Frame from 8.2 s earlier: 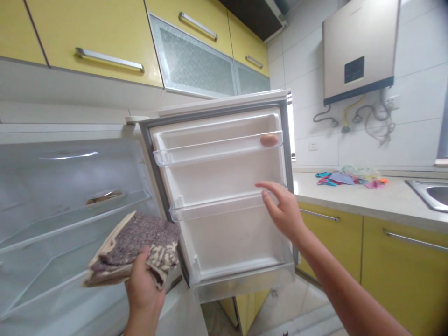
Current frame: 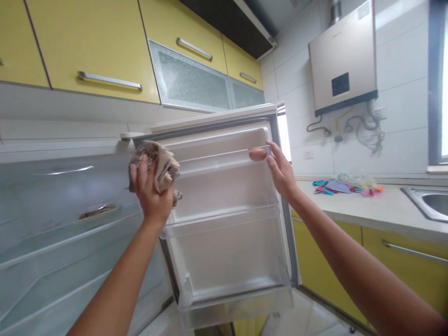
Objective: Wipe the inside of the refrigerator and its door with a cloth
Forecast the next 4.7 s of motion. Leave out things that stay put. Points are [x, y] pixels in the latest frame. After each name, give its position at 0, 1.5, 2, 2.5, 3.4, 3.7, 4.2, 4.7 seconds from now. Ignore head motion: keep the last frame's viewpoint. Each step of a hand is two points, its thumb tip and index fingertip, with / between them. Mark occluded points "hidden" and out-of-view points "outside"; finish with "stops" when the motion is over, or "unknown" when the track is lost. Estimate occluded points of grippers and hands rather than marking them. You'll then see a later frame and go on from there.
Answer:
purple and beige patterned cloth: [155, 169] [170, 163] [216, 150] [202, 153] [172, 159] [169, 155] [213, 148] [250, 140]
left hand: [175, 177]/[164, 158] [181, 160]/[175, 160] [231, 148]/[226, 152] unknown

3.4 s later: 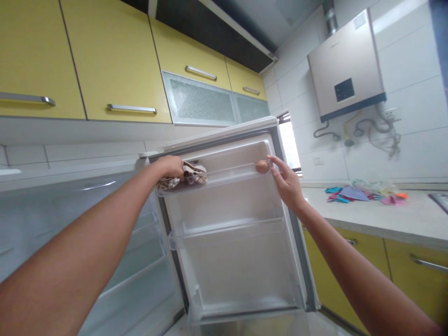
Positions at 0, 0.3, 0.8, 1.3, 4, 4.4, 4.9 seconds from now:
purple and beige patterned cloth: [183, 175] [180, 172] [219, 163] [253, 154] outside outside [164, 312]
left hand: [186, 178]/[183, 174] [178, 173]/[170, 168] [215, 158]/[211, 155] [246, 149]/[243, 143] outside outside [166, 324]/[173, 301]
right hand: [273, 168]/[267, 157] [272, 168]/[268, 157] [271, 167]/[267, 158] [272, 167]/[267, 158] outside outside [160, 319]/[164, 306]

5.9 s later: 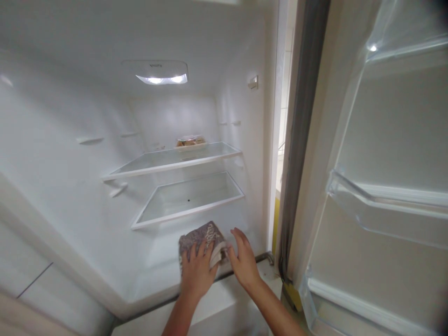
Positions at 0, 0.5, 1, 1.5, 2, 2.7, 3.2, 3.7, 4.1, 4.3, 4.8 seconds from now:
purple and beige patterned cloth: [202, 246] [238, 241] [232, 228] [223, 201] [231, 228] [230, 225] [220, 204] [179, 217] [175, 225] [175, 245] [172, 245]
left hand: [214, 261]/[214, 242] [232, 256]/[236, 240] [168, 267]/[172, 258] [169, 265]/[173, 260] [167, 261]/[171, 259] [167, 261]/[170, 259] [167, 264]/[173, 260] [167, 265]/[174, 260] [162, 265]/[168, 256] [162, 263]/[161, 248] [162, 262]/[164, 249]
right hand: [232, 244]/[231, 230] [235, 238]/[231, 228] [222, 230]/[226, 218] [216, 204]/[219, 198] [221, 229]/[226, 221] [218, 227]/[223, 216] [208, 208]/[213, 200] [167, 224]/[173, 214] [158, 233]/[166, 222] [158, 257]/[159, 245] [158, 264]/[157, 247]

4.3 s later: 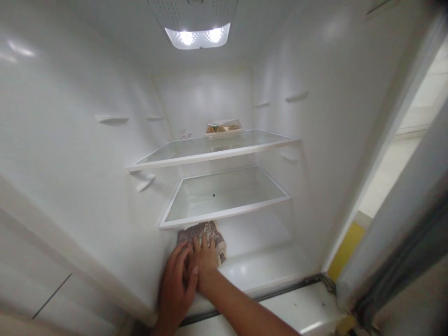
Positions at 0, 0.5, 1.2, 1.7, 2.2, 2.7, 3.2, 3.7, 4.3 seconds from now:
purple and beige patterned cloth: [202, 245] [200, 243] [208, 224] [252, 284] [238, 240] [232, 258] [254, 207] [255, 209] [273, 254]
left hand: [192, 269]/[191, 249] [191, 267]/[193, 251] [189, 268]/[193, 254] stops
right hand: [186, 257]/[186, 242] [186, 265]/[184, 244] [191, 233]/[197, 220] [238, 305]/[235, 272] [220, 247]/[224, 230] [217, 267]/[221, 247] [242, 210]/[244, 200] [243, 212]/[246, 205] [253, 270]/[258, 244]

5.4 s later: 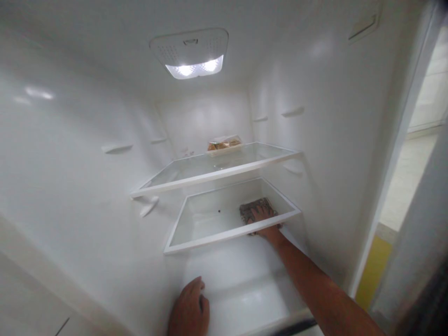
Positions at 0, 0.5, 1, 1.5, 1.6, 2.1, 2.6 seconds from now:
purple and beige patterned cloth: hidden [207, 237] [262, 230] [211, 276] [210, 281] [286, 262] [291, 284]
left hand: [197, 296]/[203, 284] [198, 300]/[204, 283] [197, 297]/[204, 282] [192, 298]/[193, 275] [189, 295]/[192, 275] [201, 295]/[201, 282] [201, 295]/[202, 281]

